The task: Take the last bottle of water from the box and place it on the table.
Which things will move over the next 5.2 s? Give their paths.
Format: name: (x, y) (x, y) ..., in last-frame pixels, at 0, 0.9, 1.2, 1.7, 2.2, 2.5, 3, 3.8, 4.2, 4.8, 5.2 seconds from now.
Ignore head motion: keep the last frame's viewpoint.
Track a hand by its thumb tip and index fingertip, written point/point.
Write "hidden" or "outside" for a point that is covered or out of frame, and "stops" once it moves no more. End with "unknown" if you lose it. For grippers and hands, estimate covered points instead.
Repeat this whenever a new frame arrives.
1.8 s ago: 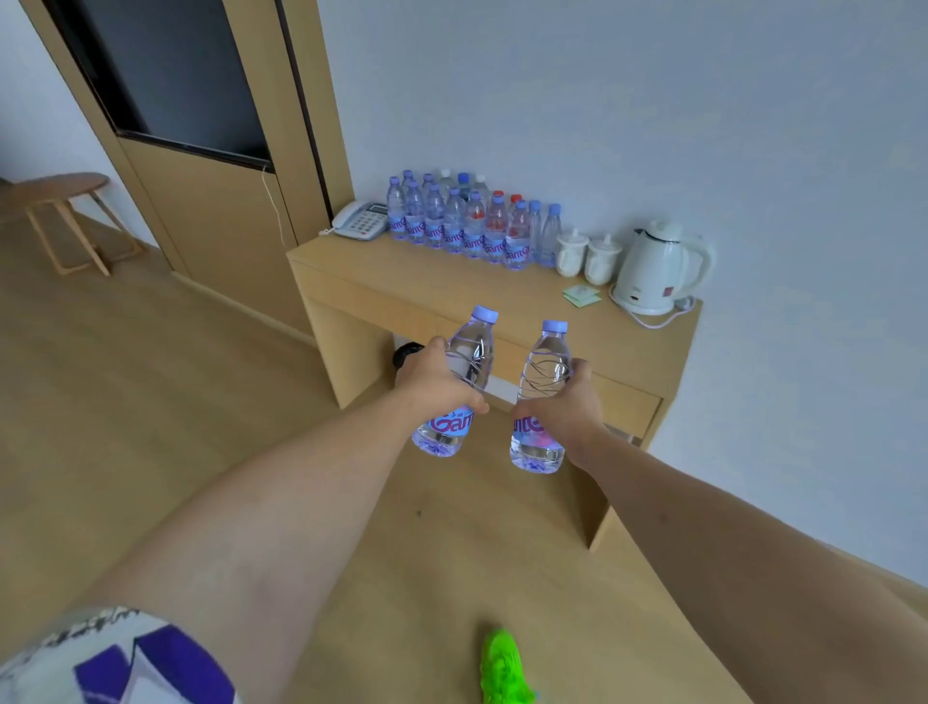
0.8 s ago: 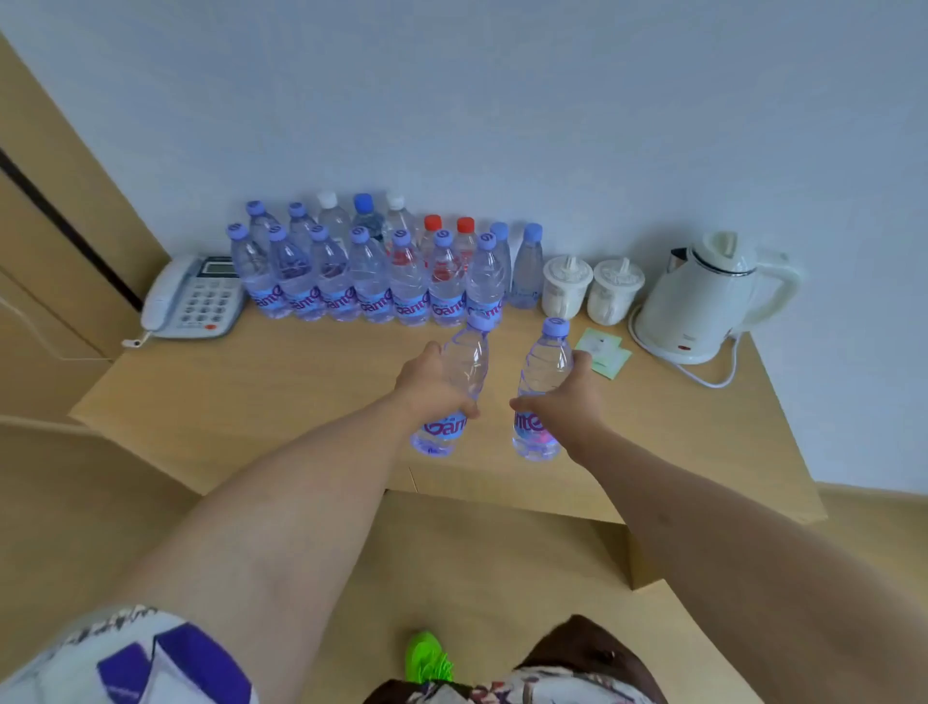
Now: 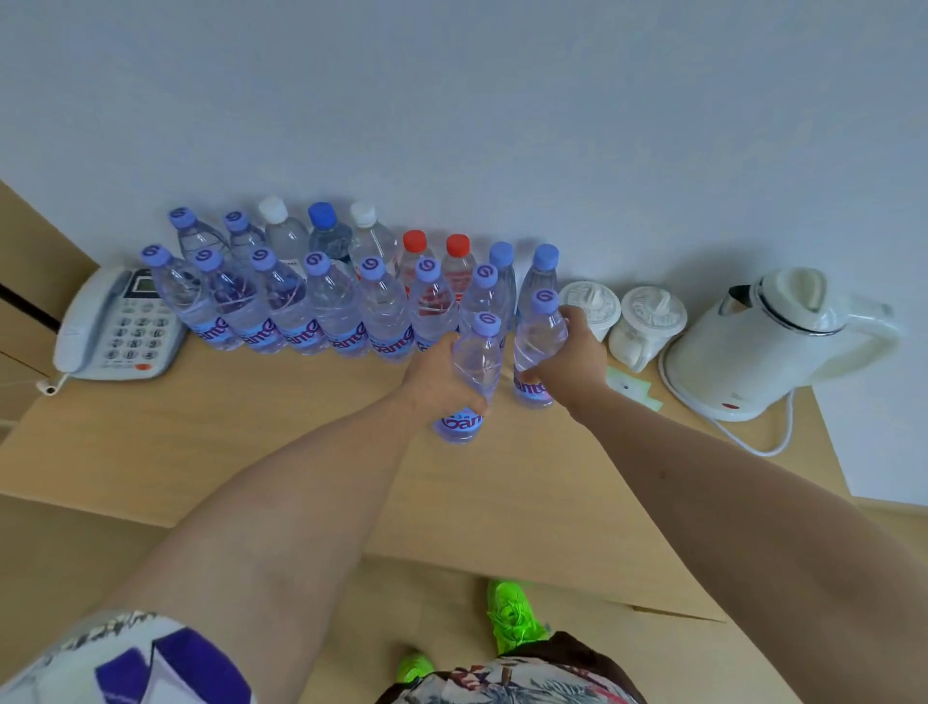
clear water bottle with purple cap: (471, 377) (478, 377) (474, 374) (401, 397) (191, 373) (145, 349) (149, 334) (43, 343) (47, 322) hidden hidden
clear water bottle with purple cap: (539, 348) (542, 338) (532, 323) (527, 320) (524, 328) (524, 328) (524, 328) (524, 328) (524, 328) (524, 328) hidden
left hand: (492, 412)/(473, 357) (490, 411)/(481, 349) (490, 409)/(477, 346) (420, 429)/(411, 364) (221, 406)/(211, 347) (175, 377)/(159, 330) (172, 353)/(163, 320) (97, 358)/(103, 274) (190, 474)/(228, 370) outside unknown
right hand: (522, 376)/(548, 322) (516, 326)/(550, 313) (509, 315)/(536, 302) (518, 334)/(546, 316) (290, 367)/(299, 372) (242, 362)/(253, 362) (221, 362)/(232, 364) (148, 375)/(197, 345) (220, 499)/(295, 468) outside unknown

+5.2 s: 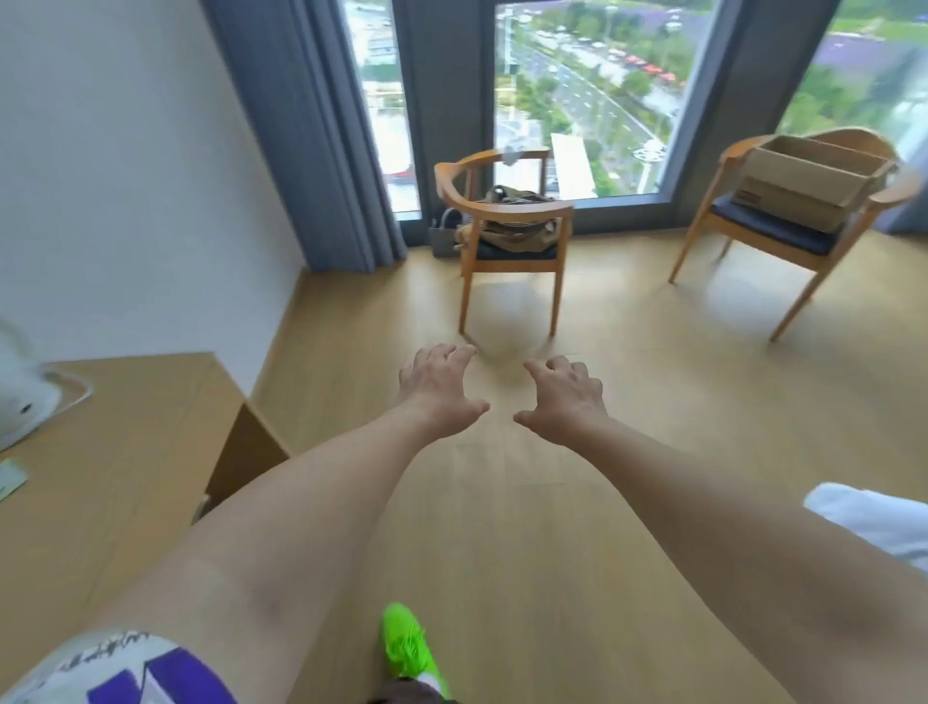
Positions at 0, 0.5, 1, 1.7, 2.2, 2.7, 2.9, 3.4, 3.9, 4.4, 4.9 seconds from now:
left hand: (488, 400)/(469, 347) (589, 269)/(587, 230) (673, 234)/(682, 209) (747, 170)/(754, 152) (773, 124)/(780, 114) (800, 134)/(802, 127) (812, 137)/(810, 133) (802, 161)/(796, 163) (799, 184)/(789, 188) (797, 199)/(787, 203) (789, 202)/(781, 205)
right hand: (513, 413)/(527, 368) (609, 290)/(632, 263) (681, 245)/(705, 231) (758, 176)/(779, 165) (783, 139)/(804, 132) (811, 143)/(826, 140) (824, 146)/(839, 147) (822, 170)/(832, 176) (817, 197)/(819, 202) (834, 214)/(823, 218) (822, 208)/(818, 212)

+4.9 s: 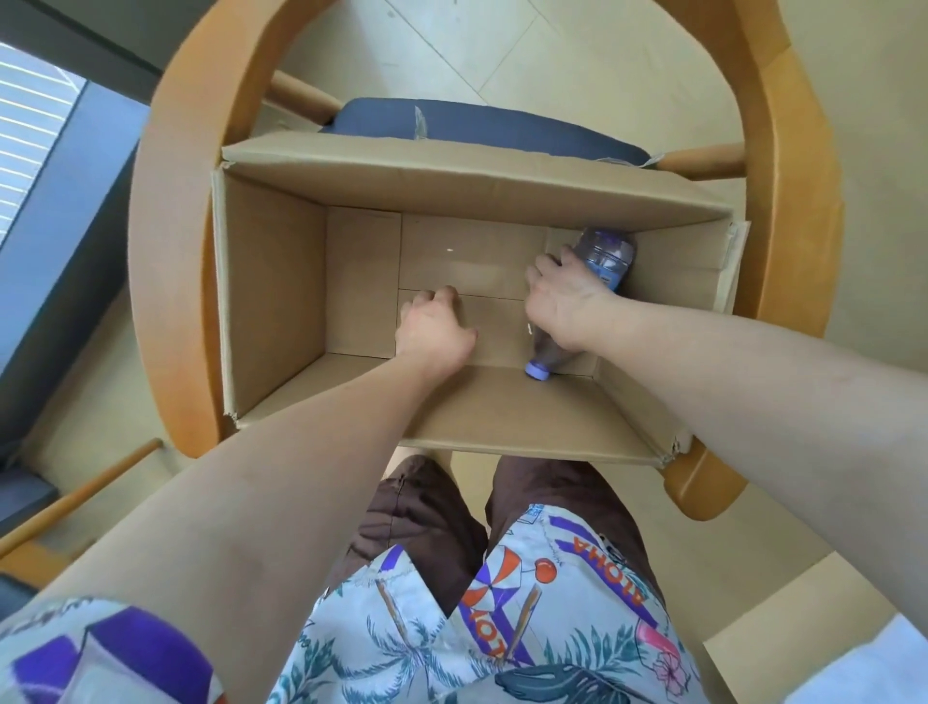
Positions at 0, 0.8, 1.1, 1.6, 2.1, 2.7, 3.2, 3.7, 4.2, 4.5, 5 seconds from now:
clear water bottle with purple cap and blue label: (580, 302) (508, 316) (441, 276) hidden outside outside outside outside outside outside outside
left hand: (467, 325)/(450, 298) (426, 252)/(400, 196) (332, 233)/(303, 159) outside outside outside outside outside outside outside outside
right hand: (555, 319)/(547, 293) (463, 325)/(511, 272) (365, 309)/(437, 196) unknown

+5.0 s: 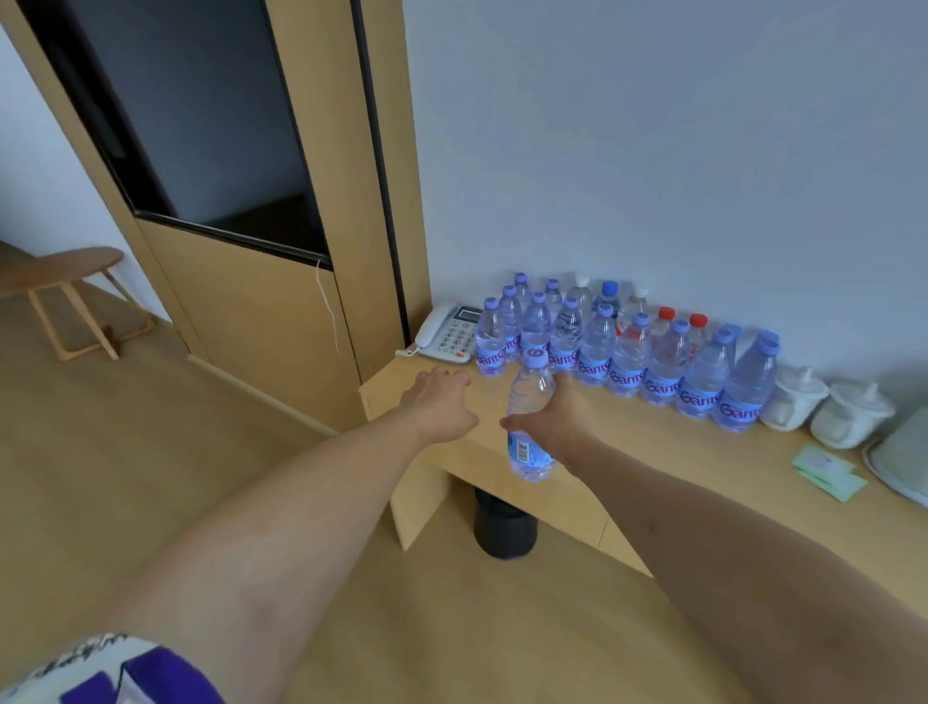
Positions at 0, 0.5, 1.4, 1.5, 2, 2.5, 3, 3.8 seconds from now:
clear water bottle with purple cap and blue label: (532, 415) (509, 360) (516, 345) (518, 344) (514, 339) stops
left hand: (473, 418)/(468, 375) (461, 345)/(460, 333) (470, 337)/(472, 324) (474, 339)/(474, 327) stops
right hand: (500, 420)/(538, 385) (484, 363)/(518, 340) (521, 342)/(528, 327) (507, 337)/(532, 329) (504, 337)/(533, 327) (503, 334)/(530, 326) (511, 340)/(529, 326) (502, 334)/(539, 321)

